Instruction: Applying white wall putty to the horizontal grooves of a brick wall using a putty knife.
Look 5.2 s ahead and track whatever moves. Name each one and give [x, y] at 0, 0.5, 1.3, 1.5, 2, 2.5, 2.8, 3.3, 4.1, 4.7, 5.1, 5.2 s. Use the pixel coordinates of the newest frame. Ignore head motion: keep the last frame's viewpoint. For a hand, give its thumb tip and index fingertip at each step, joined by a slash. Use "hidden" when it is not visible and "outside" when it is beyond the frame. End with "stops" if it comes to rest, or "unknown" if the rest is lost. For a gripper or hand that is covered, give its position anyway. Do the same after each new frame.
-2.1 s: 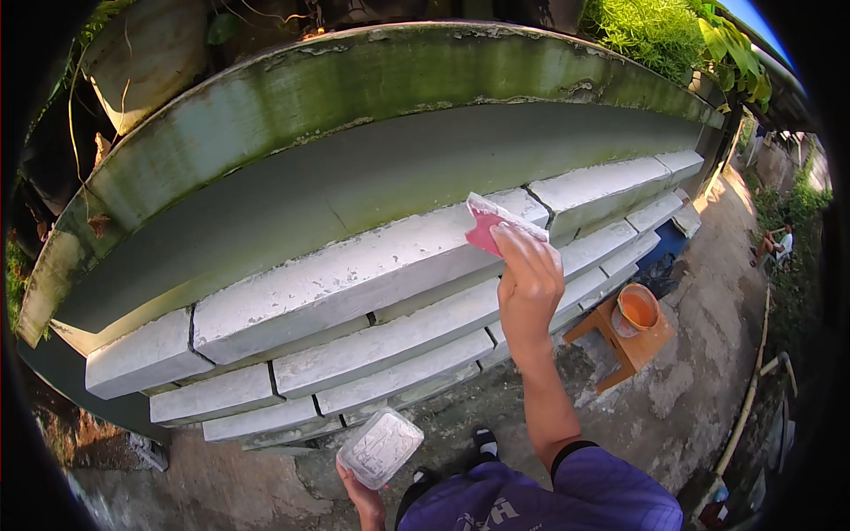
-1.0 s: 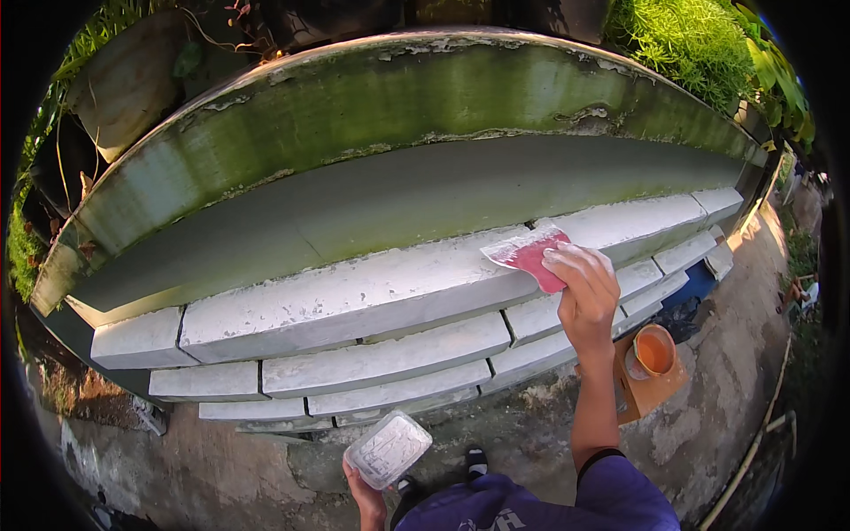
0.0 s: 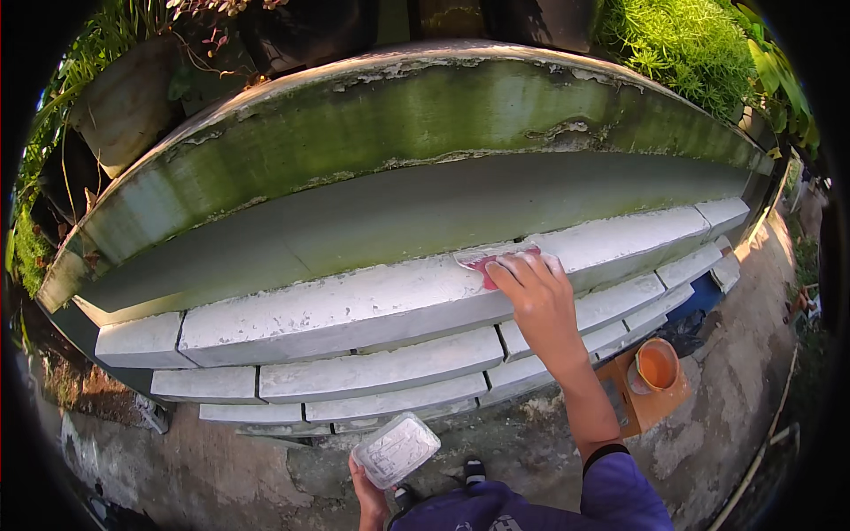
red plastic putty knife: [502, 265] [485, 272] [445, 279] [437, 290] [426, 298] [413, 293] [349, 359] [360, 324] [531, 323] [398, 348] [393, 408] [381, 429]
clear plastic tub of white putty: [396, 450] [392, 454] [377, 465] [377, 466] [377, 464] [374, 464] [372, 464] [376, 465] [392, 447] [378, 461] [364, 431] [364, 427]
left hand: [355, 466]/[356, 448] [353, 469]/[352, 451] [337, 477]/[340, 459] [335, 478]/[338, 459] [335, 476]/[338, 457] [334, 477]/[336, 457] [333, 475]/[336, 456] [335, 476]/[338, 458] [347, 459]/[349, 436] [336, 475]/[337, 454] [319, 445]/[321, 418] [318, 441]/[318, 411]
right hand: [510, 289]/[500, 272] [521, 294]/[490, 271] [469, 313]/[441, 291] [462, 316]/[433, 295] [427, 330]/[411, 305] [404, 325]/[390, 299] [342, 392]/[326, 369] [334, 361]/[325, 333] [526, 344]/[529, 318] [411, 364]/[413, 342] [416, 408]/[408, 397] [410, 422]/[397, 413]

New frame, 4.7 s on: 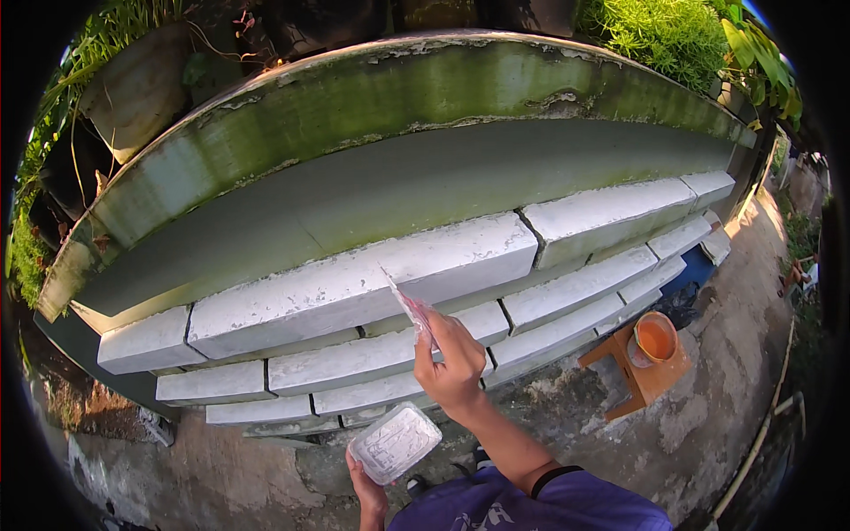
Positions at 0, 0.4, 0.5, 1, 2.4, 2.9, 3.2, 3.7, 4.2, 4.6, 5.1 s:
red plastic putty knife: [414, 312] [410, 379] [399, 402] [393, 419] [418, 395] [552, 217] [537, 208] [527, 211] [530, 213] [488, 257] [487, 243]
clear plastic tub of white putty: [394, 443] [380, 411] [380, 405] [385, 417] [398, 424] [407, 443] stops
left hand: [354, 461]/[352, 440] [336, 428]/[335, 402] [335, 423]/[332, 395] [345, 425]/[344, 395] [352, 430]/[353, 403] [360, 444]/[363, 423] [359, 444]/[360, 425] [368, 444]/[368, 424] stops
right hand: [428, 327]/[429, 304] [432, 377]/[424, 366] [427, 392]/[415, 382] [413, 414]/[394, 410] [433, 387]/[431, 377] [573, 237]/[575, 215] [560, 227]/[554, 204] [558, 225]/[552, 205] [559, 229]/[552, 208] [536, 271]/[511, 254] [529, 262]/[498, 243]

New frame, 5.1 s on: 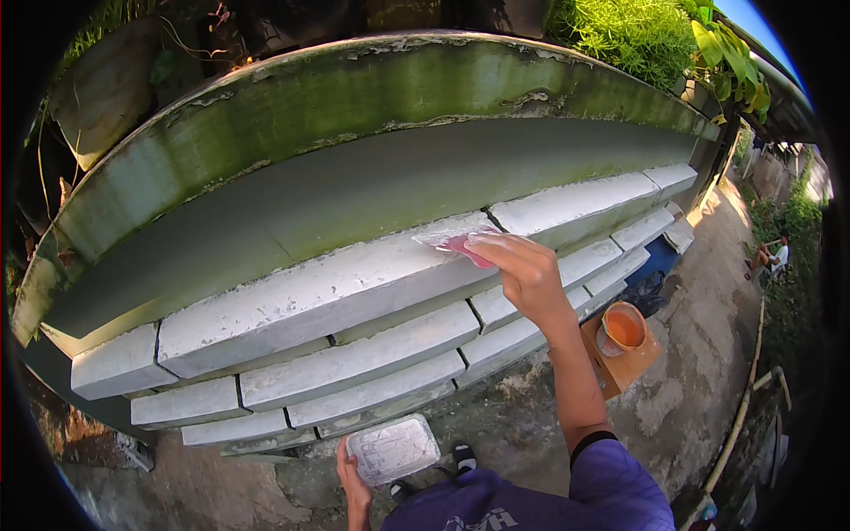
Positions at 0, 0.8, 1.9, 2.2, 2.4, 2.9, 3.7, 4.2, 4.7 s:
red plastic putty knife: [461, 243] [466, 253] [471, 236] [476, 231] [482, 264] [478, 265] [482, 260] [507, 278] [471, 370]
clear plastic tub of white putty: [393, 450] [392, 452] [393, 453] [393, 453] [390, 455] [386, 451] [390, 453] [396, 447] [404, 403]
left hand: [349, 455]/[349, 437] [347, 458]/[345, 439] [350, 460]/[349, 441] [349, 460]/[346, 439] [347, 463]/[345, 442] [339, 458]/[336, 440] [348, 458]/[343, 443] [355, 460]/[351, 440] [377, 435]/[353, 416]
right hand: [504, 260]/[473, 243] [508, 259]/[484, 245] [503, 250]/[480, 240] [504, 244]/[484, 234] [506, 275]/[483, 263] [498, 278]/[477, 263] [503, 280]/[485, 266] [537, 298]/[518, 285] [490, 370]/[490, 361]

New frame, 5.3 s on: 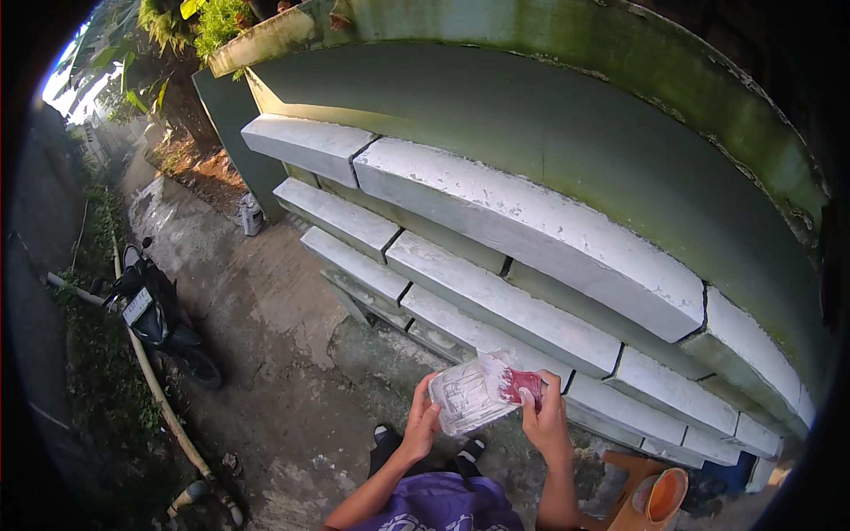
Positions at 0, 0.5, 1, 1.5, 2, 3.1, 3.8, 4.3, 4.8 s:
red plastic putty knife: [511, 382] [457, 402] [430, 404] [490, 367] [480, 364] [472, 205] [438, 197] [457, 199] [464, 194]
clear plastic tub of white putty: [471, 396] [439, 391] [425, 389] [437, 362] [456, 347] [401, 334] [388, 328] stops
left hand: [438, 403]/[431, 373] [402, 394]/[408, 361] [376, 385]/[393, 352] [385, 369]/[393, 333] [410, 352]/[416, 317] [357, 325]/[372, 301] [348, 320]/[361, 299] [345, 324]/[356, 301] [342, 326]/[353, 302]
right hand: [529, 396]/[538, 374] [467, 423]/[484, 403] [432, 426]/[453, 411] [496, 387]/[505, 369] [503, 378]/[508, 361] [491, 245]/[478, 212] [451, 238]/[441, 199] [459, 235]/[456, 198] [447, 223]/[451, 196]

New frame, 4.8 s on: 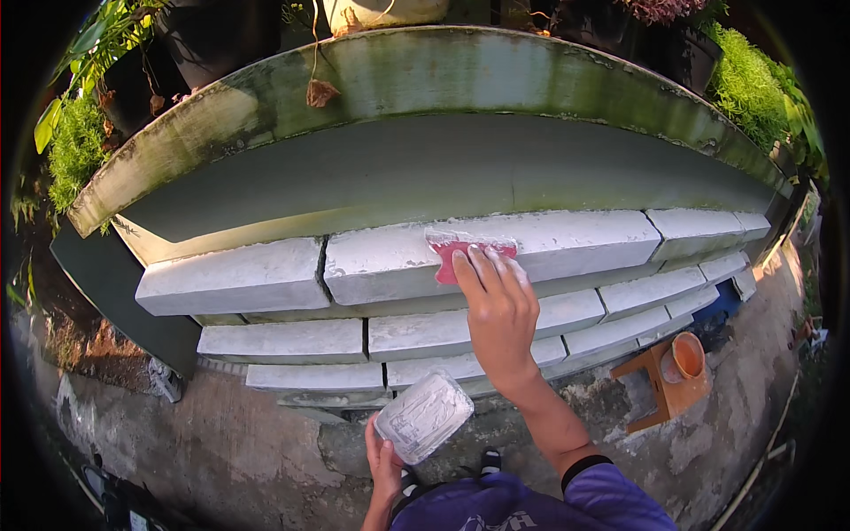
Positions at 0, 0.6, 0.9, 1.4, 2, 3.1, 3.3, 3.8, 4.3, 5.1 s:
red plastic putty knife: [470, 255] [502, 251] [516, 255] [524, 241] [479, 369] [487, 379] [476, 387] [464, 379] [481, 354] [458, 382]
clear plastic tub of white putty: [424, 417] [419, 420] [424, 417] [436, 409] [445, 379] [460, 362] [450, 359] [462, 365] [451, 373] [457, 377]
left hand: [388, 440]/[374, 413] [385, 442]/[370, 415] [389, 440]/[375, 413] [398, 432]/[382, 407] [408, 411]/[384, 380] [439, 408]/[403, 380] [432, 409]/[394, 383] [441, 418]/[403, 392] [429, 423]/[395, 395] [433, 421]/[400, 396]
right hand: [467, 289]/[461, 262] [502, 279]/[494, 254] [529, 282]/[515, 259] [541, 278]/[521, 255] [511, 364]/[501, 355] [499, 393]/[508, 387] [488, 401]/[503, 398] [471, 397]/[487, 375] [484, 375]/[500, 376] [466, 400]/[481, 392]

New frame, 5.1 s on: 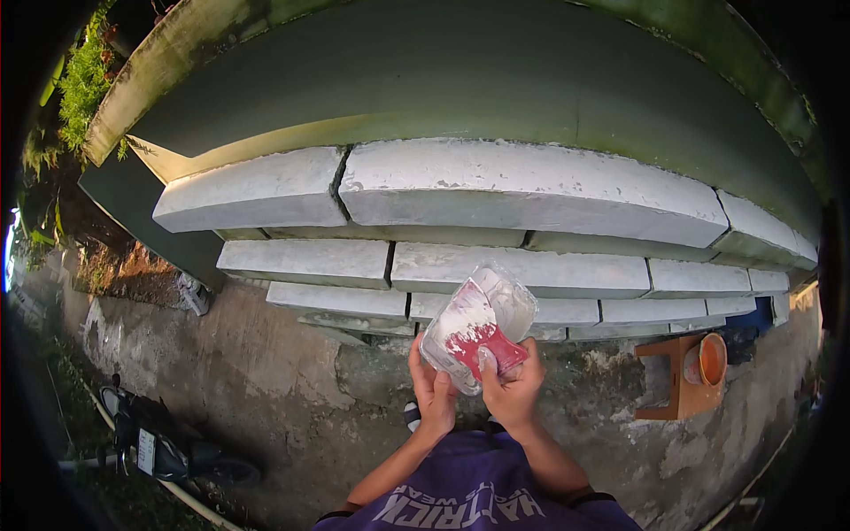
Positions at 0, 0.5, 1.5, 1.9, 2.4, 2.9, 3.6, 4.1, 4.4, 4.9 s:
red plastic putty knife: [477, 332] [526, 317] [434, 196] [320, 206] [345, 199] [502, 211] [557, 219] [591, 182] [473, 181] [559, 173]
clear plastic tub of white putty: [478, 325] [449, 332] [375, 351] [374, 352] [377, 353] [373, 354] [377, 355] [378, 356] [379, 354] [384, 353]
left hand: [442, 371]/[412, 334] [417, 373]/[391, 340] [350, 383]/[331, 361] [351, 381]/[332, 360] [352, 386]/[334, 363] [346, 388]/[329, 365] [350, 388]/[333, 364] [350, 389]/[332, 366] [350, 385]/[334, 363] [356, 385]/[339, 362]
right hand: [482, 354]/[500, 349] [530, 336]/[545, 326] [422, 244]/[416, 208] [324, 246]/[308, 216] [337, 237]/[329, 210] [494, 263]/[484, 223] [567, 241]/[595, 220] [591, 209]/[618, 187] [495, 230]/[477, 193] [579, 188]/[591, 163]

